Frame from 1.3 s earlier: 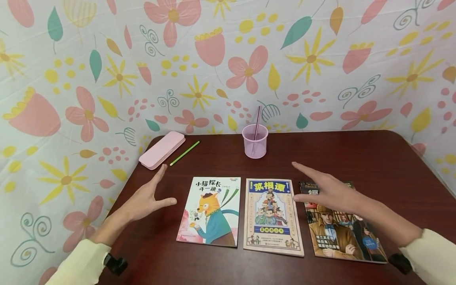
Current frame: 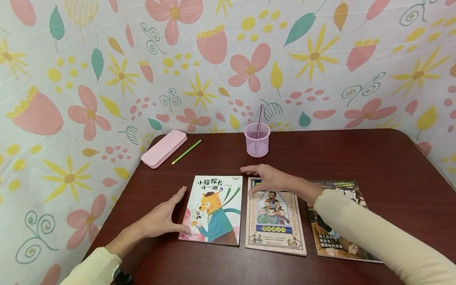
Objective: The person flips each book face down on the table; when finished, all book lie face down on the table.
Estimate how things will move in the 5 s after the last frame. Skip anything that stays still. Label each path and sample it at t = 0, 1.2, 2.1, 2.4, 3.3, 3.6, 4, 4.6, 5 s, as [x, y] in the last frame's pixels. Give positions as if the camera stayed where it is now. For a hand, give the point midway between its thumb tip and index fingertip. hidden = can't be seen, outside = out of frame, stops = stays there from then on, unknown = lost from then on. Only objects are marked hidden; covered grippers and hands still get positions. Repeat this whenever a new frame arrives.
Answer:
white picture book with an orange cat on the cover: [212, 209] [213, 209] [212, 206] [212, 205] [210, 201] [210, 195] [208, 188] [206, 180] [206, 174]
left hand: [196, 208] [200, 216] [198, 213] [197, 213] [193, 208] [192, 205] [190, 204] [186, 194] [181, 188]
right hand: [252, 181] [244, 183] [245, 183] [245, 183] [245, 179] [246, 173] [247, 168] [249, 164] [251, 161]

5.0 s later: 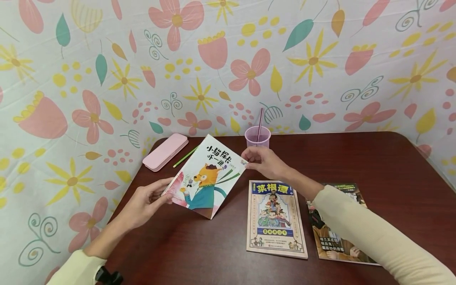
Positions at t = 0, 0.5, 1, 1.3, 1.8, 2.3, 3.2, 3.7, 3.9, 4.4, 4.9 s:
white picture book with an orange cat on the cover: [207, 176] [205, 172] [206, 174] [206, 178] [212, 185] [220, 191] [223, 199] [224, 201] stops
left hand: [182, 189] [179, 185] [179, 189] [182, 194] [190, 206] [199, 216] [211, 231] [215, 235] [214, 234] [209, 225] [201, 201]
right hand: [251, 164] [250, 162] [250, 163] [249, 164] [250, 166] [250, 166] [245, 166] [245, 168] [245, 168] [245, 173] [252, 185]

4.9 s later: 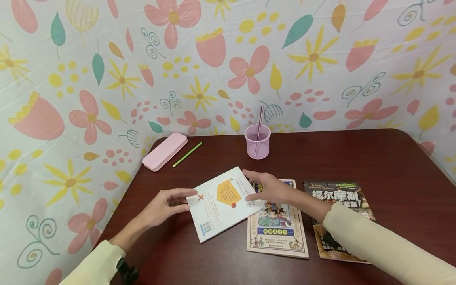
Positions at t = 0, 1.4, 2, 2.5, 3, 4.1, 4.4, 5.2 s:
white picture book with an orange cat on the cover: [224, 203] [224, 203] [222, 203] [219, 204] [216, 205] stops
left hand: [201, 201] [204, 197] [204, 199] [203, 203] [202, 206] [195, 210] [195, 211] [195, 215]
right hand: [252, 184] [262, 199] [262, 197] [261, 194] [257, 190] [251, 182] stops

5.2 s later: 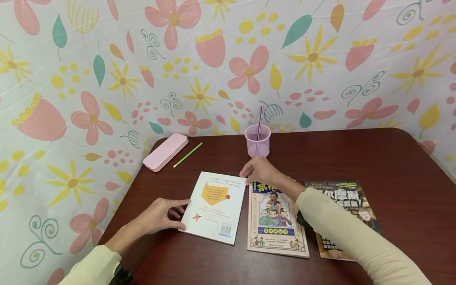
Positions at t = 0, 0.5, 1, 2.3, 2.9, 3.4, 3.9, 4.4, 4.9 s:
left hand: [196, 215] [196, 215] [197, 214] [197, 214] [197, 214] [197, 210] [197, 183] [225, 186] [248, 209]
right hand: [251, 180] [251, 180] [251, 179] [251, 178] [250, 178] [250, 177] [264, 178] [281, 182] [291, 184]

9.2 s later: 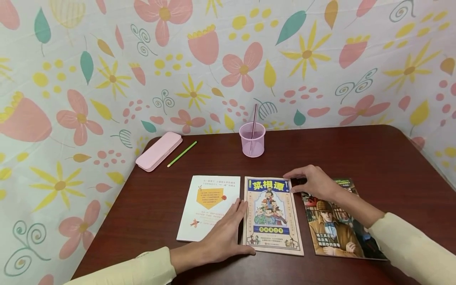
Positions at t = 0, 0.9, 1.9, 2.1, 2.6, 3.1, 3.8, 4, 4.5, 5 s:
beige book with a blue and yellow title: [271, 214] [273, 210] [265, 188] [265, 181] [273, 177] [269, 191] [268, 200] stops
left hand: [260, 225] [258, 221] [245, 206] [241, 199] [239, 201] [241, 213] [257, 237] [259, 239] [261, 242] [258, 237]
right hand: [294, 184] [294, 182] [303, 165] [304, 160] [307, 154] [298, 163] [288, 166] [287, 168] stops

